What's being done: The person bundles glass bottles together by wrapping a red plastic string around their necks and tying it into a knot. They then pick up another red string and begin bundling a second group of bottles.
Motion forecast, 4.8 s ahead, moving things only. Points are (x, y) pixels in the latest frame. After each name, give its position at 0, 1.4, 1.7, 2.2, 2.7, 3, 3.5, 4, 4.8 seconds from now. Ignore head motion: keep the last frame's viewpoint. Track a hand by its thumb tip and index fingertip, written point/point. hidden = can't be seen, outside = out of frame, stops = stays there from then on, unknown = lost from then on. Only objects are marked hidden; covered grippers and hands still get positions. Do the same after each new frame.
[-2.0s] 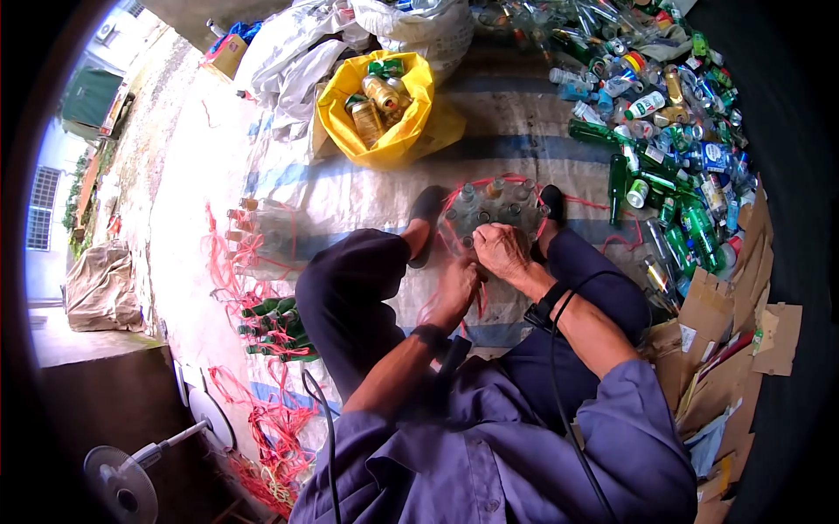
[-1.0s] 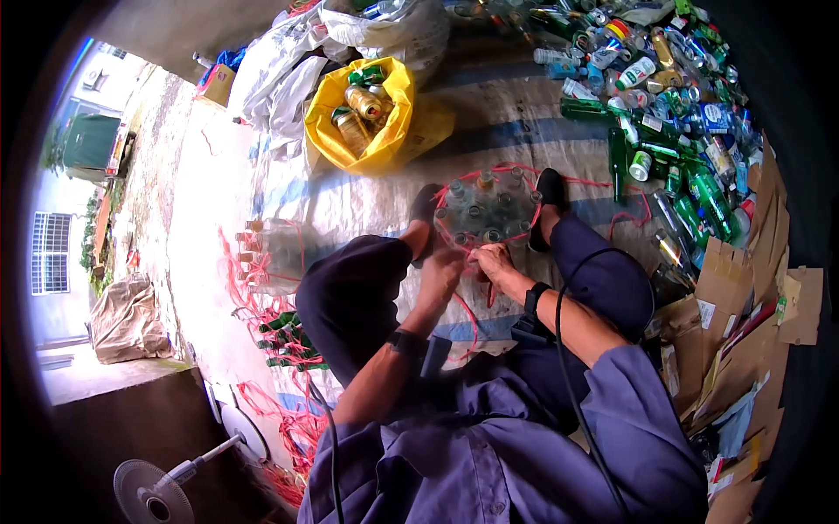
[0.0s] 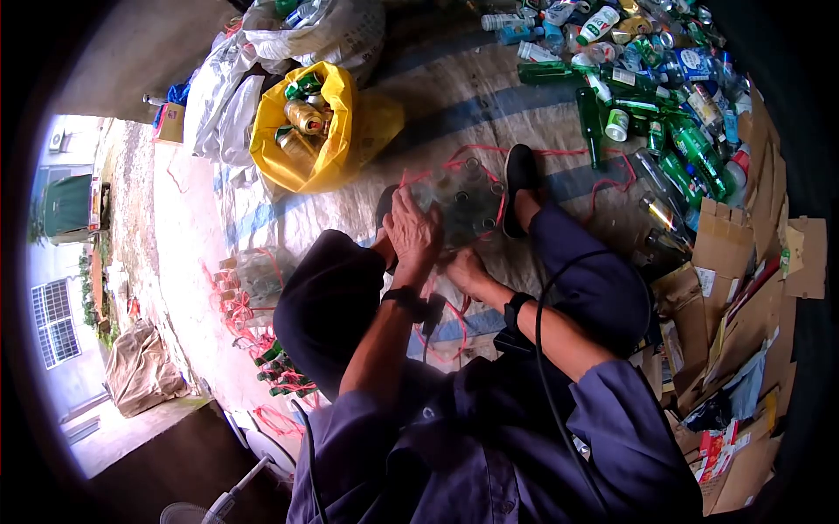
red plastic string: (446, 269) (444, 281) (444, 279) (454, 255) (456, 240) (457, 233) (480, 240) (476, 243) (476, 251)
left hand: (433, 203)/(405, 182) (418, 202)/(404, 183) (417, 201)/(405, 182) (416, 202)/(406, 183) (414, 202)/(401, 181) (412, 203)/(401, 179) (411, 206)/(401, 179) (409, 209)/(403, 181) (470, 239)/(477, 227)
right hand: (436, 260)/(440, 264) (445, 270)/(446, 273) (440, 268)/(447, 275) (458, 256)/(461, 260) (460, 233)/(468, 239) (460, 222)/(468, 228) (482, 236)/(485, 240) (477, 238)/(478, 242) (466, 231)/(476, 241)

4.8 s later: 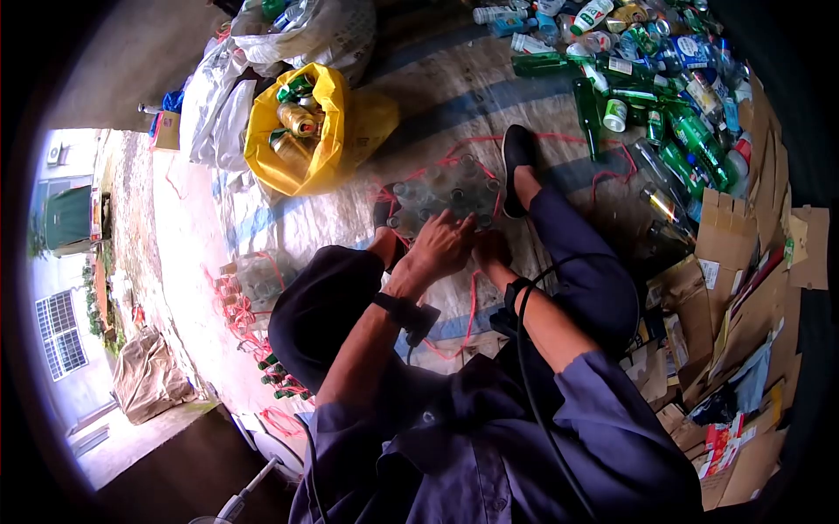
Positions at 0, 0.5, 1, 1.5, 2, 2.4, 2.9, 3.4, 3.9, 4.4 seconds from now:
red plastic string: (475, 249) (473, 248) (473, 242) (462, 235) (457, 235) (455, 235) (459, 236) (463, 239) (471, 244) (472, 247)
left hand: (466, 237)/(474, 225) (465, 237)/(476, 211) (458, 241)/(473, 212) (446, 237)/(460, 217) (430, 227)/(428, 223) (410, 213)/(408, 213) (414, 201)/(412, 201) (406, 217)/(419, 205) (442, 255)/(435, 204) (446, 248)/(429, 200)
right hand: (463, 229)/(474, 238) (458, 231)/(469, 242) (465, 230)/(473, 240) (462, 228)/(472, 241) (462, 228)/(468, 240) (462, 235)/(469, 239) (468, 236)/(472, 241) (473, 235)/(485, 246) (476, 244)/(488, 251) (477, 246)/(487, 252)

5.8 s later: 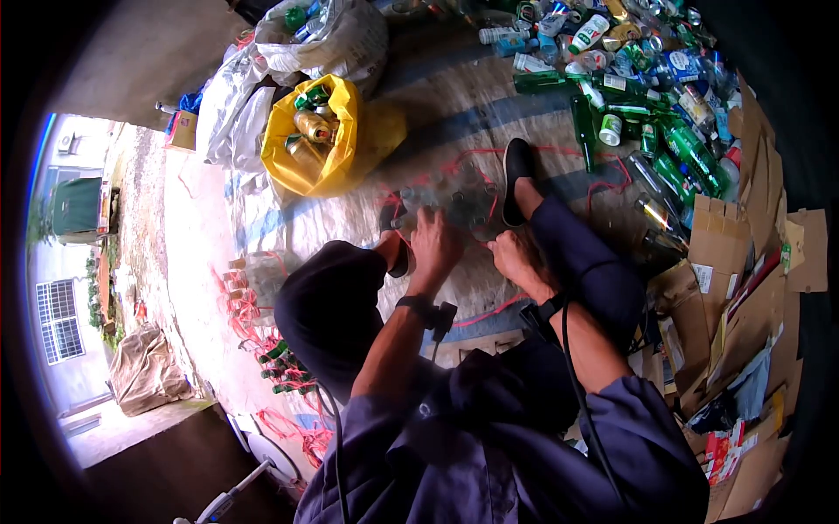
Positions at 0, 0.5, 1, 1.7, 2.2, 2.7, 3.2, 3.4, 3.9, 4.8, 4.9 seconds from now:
red plastic string: (482, 244) (481, 245) (476, 246) (467, 238) (472, 237) (477, 236) (475, 223) (477, 214) (494, 214) (504, 211) (505, 211)
left hand: (452, 226)/(443, 209) (472, 256)/(475, 246) (474, 261)/(478, 254) (453, 243)/(450, 225) (455, 233)/(449, 213) (451, 230)/(449, 220) (449, 229)/(447, 224) (448, 229)/(446, 223) (453, 232)/(448, 217) (499, 232)/(485, 189) (500, 230)/(484, 187)
right hand: (489, 241)/(498, 245) (488, 244)/(496, 246) (480, 236)/(491, 240) (466, 238)/(466, 244) (472, 234)/(474, 241) (484, 240)/(484, 243) (479, 216)/(488, 223) (483, 200)/(489, 207) (498, 207)/(501, 209) (508, 204)/(499, 208) (509, 203)/(499, 207)

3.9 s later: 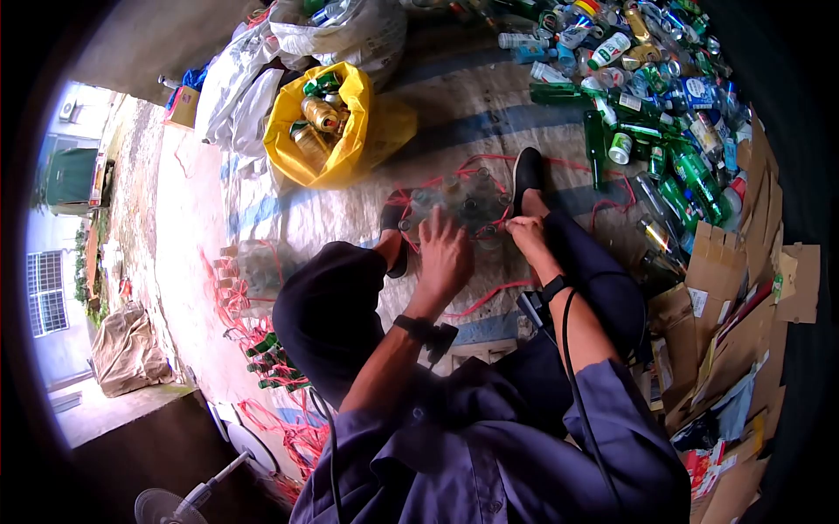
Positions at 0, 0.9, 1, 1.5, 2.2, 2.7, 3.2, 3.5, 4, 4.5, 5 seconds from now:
bundle of clear glass bottles: (456, 207) (472, 208) stops
left hand: (463, 240)/(460, 225) (509, 244)/(499, 199) (510, 242)/(498, 197) (504, 234)/(494, 197) (487, 217)/(484, 211) (472, 204)/(472, 204) (463, 191)/(470, 190) (466, 190)/(469, 192) (464, 199)/(471, 187) (505, 221)/(485, 184) (499, 215)/(484, 188)
right hand: (507, 217)/(509, 219) (521, 216)/(511, 220) (522, 216)/(512, 218) (497, 229)/(499, 239) (492, 220)/(497, 227) (499, 214)/(498, 223) (497, 215)/(499, 222) (504, 219)/(503, 229) (506, 220)/(508, 227) (508, 215)/(513, 226) (516, 216)/(519, 225)

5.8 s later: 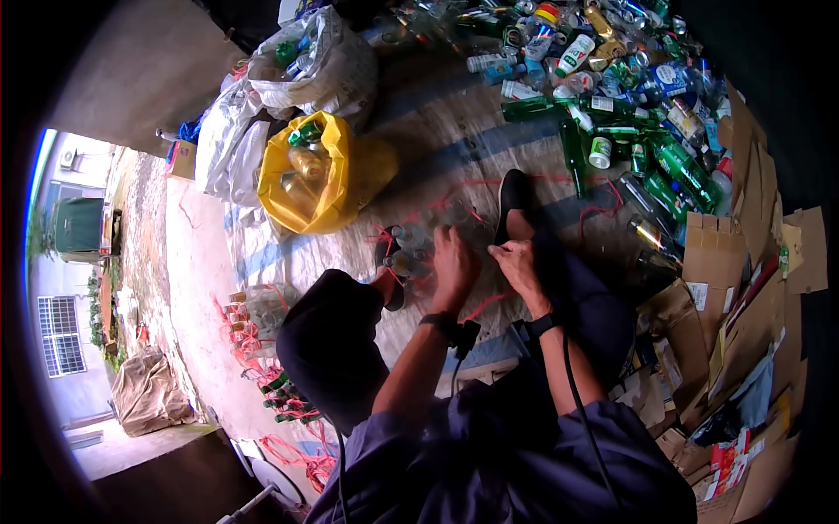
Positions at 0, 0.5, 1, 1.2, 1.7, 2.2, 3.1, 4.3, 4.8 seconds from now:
red plastic string: (489, 246) (486, 248) (468, 241) (466, 238) (473, 238) (474, 241) (475, 250) (477, 264) (471, 258)
left hand: (466, 242)/(457, 224) (455, 262)/(437, 230) (420, 280)/(380, 254) (419, 280)/(379, 259) (422, 280)/(380, 262) (427, 277)/(390, 260) (404, 273)/(384, 244) (439, 340)/(438, 339) (499, 365)/(507, 356)
right hand: (492, 244)/(498, 248) (489, 245)/(495, 245) (477, 220)/(480, 219) (474, 214)/(478, 215) (475, 211)/(479, 210) (477, 210)/(483, 210) (484, 230)/(485, 233) stops

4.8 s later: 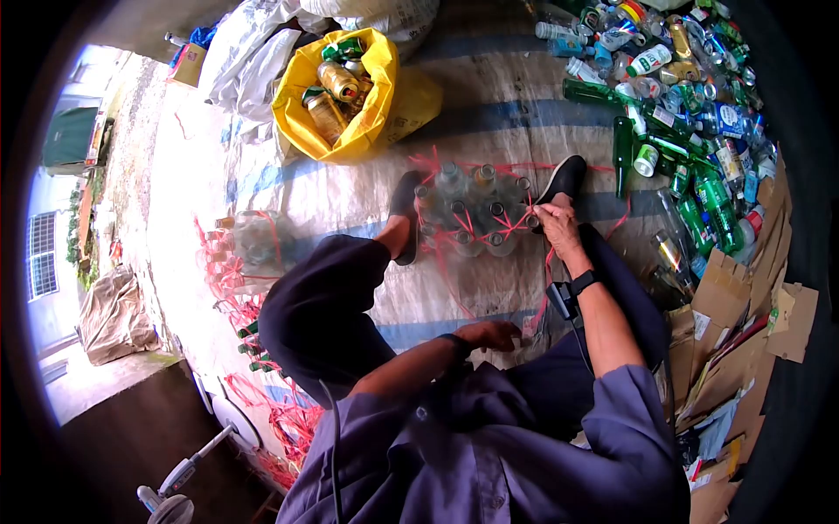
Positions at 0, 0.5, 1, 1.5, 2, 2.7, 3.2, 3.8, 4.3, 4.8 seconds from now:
red plastic string: (511, 231) (510, 233) (513, 238) (513, 233) (511, 237) (505, 239) (501, 250) (501, 247) (499, 237) (500, 233)
left hand: (515, 349)/(521, 340) (441, 286)/(442, 282) (429, 297)/(427, 291) (478, 299)/(477, 293) (440, 278)/(429, 250) (502, 366)/(499, 372) (433, 253)/(434, 254) (430, 261)/(424, 253) (383, 218)/(383, 220) (403, 300)/(398, 299)

